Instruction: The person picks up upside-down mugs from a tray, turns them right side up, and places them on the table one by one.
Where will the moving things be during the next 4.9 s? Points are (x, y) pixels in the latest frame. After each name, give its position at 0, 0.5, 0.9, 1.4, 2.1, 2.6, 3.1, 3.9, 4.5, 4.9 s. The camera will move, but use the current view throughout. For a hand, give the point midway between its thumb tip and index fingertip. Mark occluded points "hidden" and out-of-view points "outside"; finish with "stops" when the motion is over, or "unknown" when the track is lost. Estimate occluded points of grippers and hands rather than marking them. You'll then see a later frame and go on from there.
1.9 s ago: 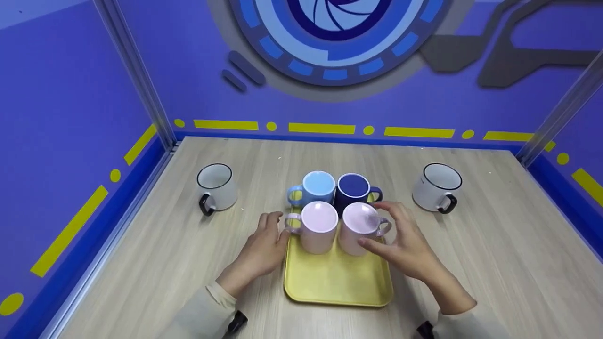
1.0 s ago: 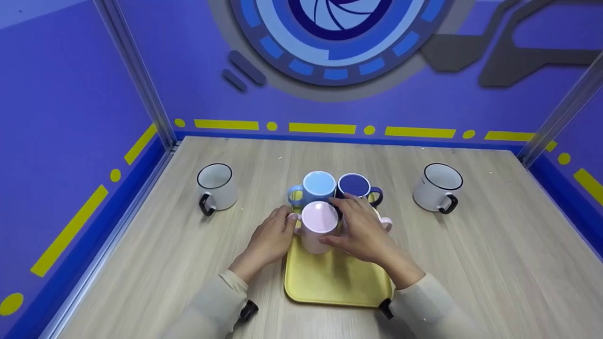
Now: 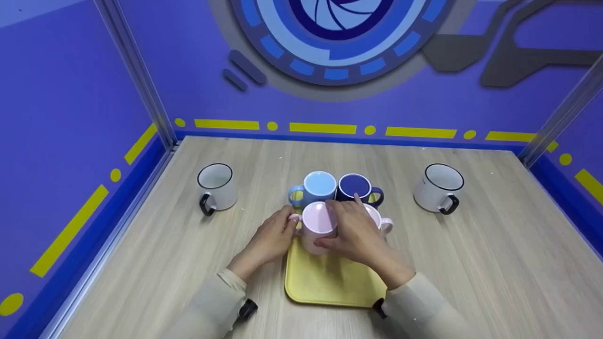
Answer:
pink mug: (319, 228) (319, 228) (320, 226) (324, 222) (343, 236) (352, 241) (353, 244) (351, 249) (349, 245) (348, 240)
left hand: (300, 223) (300, 224) (300, 221) (303, 217) (319, 230) (325, 237) (327, 238) (331, 238) (328, 234) (326, 234)
right hand: (325, 225) (323, 224) (324, 221) (329, 217) (350, 225) (358, 230) (361, 231) (361, 228) (357, 232) (359, 243)

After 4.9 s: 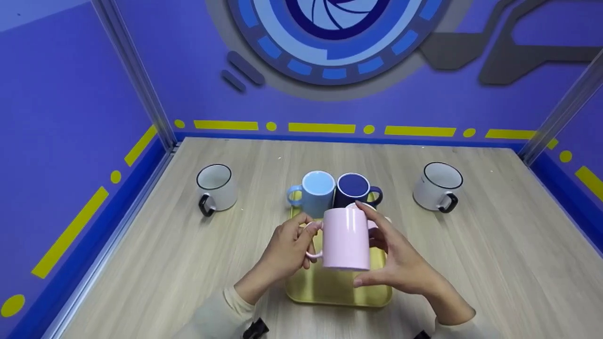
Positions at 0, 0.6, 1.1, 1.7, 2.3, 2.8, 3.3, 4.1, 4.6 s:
left hand: (324, 233) (328, 234) (330, 236) (330, 249) (331, 252) (330, 249) (331, 240) stops
right hand: (356, 243) (356, 241) (360, 234) (360, 232) (362, 231) (365, 233) (370, 245) (372, 246) (377, 239)

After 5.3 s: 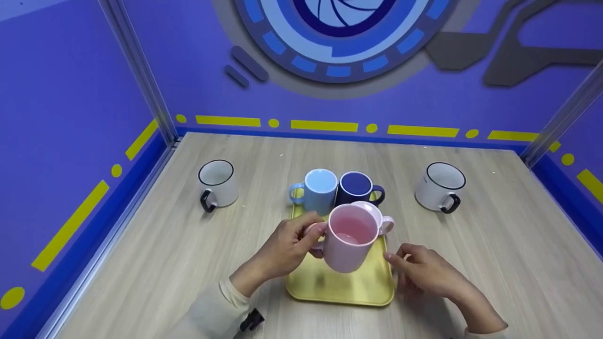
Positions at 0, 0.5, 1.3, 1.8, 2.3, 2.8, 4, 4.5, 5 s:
pink mug: (350, 238) (349, 237) (350, 236) (345, 232) (334, 215) (311, 186) (267, 173) (258, 181) (254, 186)
left hand: (329, 235) (328, 235) (331, 234) (325, 229) (314, 218) (293, 203) (264, 193) (259, 198) (255, 201)

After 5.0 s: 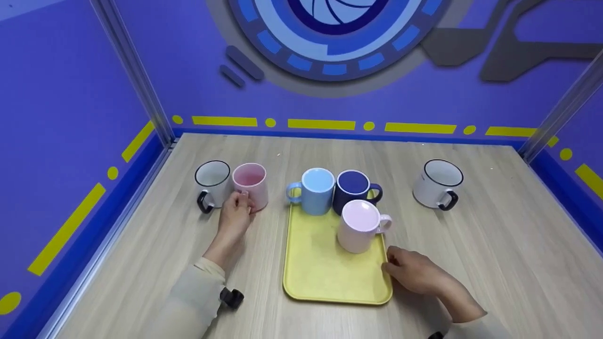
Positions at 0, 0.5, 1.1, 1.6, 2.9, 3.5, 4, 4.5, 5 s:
left hand: (252, 201) (249, 202) (248, 203) (248, 205) (336, 233) (351, 233) stops
right hand: (387, 268) (388, 270) (388, 269) (388, 269) (390, 227) (383, 223) stops

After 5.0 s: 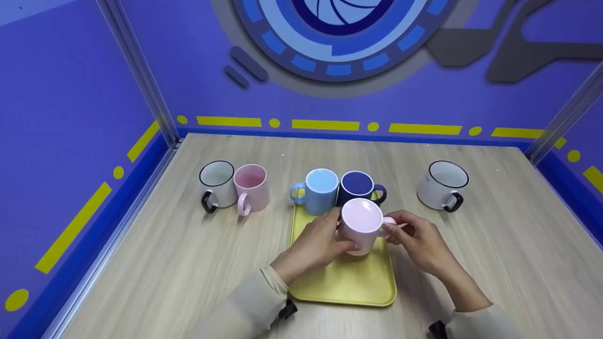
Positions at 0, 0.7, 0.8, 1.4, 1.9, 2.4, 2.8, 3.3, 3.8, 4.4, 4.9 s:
pink mug: (360, 227) (351, 235) (349, 238) (347, 250) (345, 253) (345, 252) (346, 251) (347, 253) (343, 253) stops
left hand: (355, 232) (348, 239) (346, 242) (344, 251) (344, 251) (343, 249) (343, 253) (347, 251) (341, 242) stops
right hand: (386, 226) (380, 234) (379, 237) (377, 249) (375, 245) (376, 244) (376, 243) (372, 246) (371, 244) (373, 249) (373, 253)

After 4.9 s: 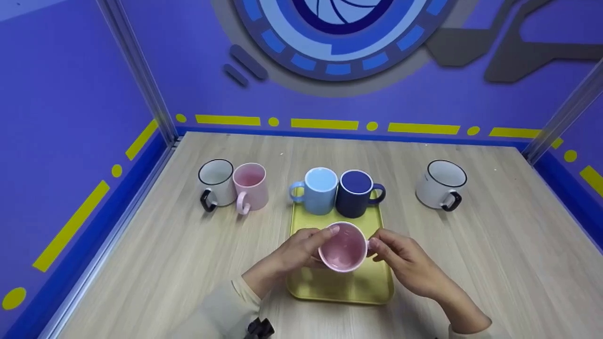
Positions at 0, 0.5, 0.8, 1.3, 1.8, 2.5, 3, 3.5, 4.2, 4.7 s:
pink mug: (342, 248) (343, 252) (344, 250) (344, 249) (349, 247) (352, 244) (376, 237) (418, 231) (464, 227) (480, 222)
left hand: (341, 242) (341, 236) (340, 236) (333, 232) (304, 229) (294, 250) stops
right hand: (372, 251) (371, 255) (374, 251) (373, 250) (378, 249) (382, 247) (405, 241) (446, 238) (488, 241) (502, 238)

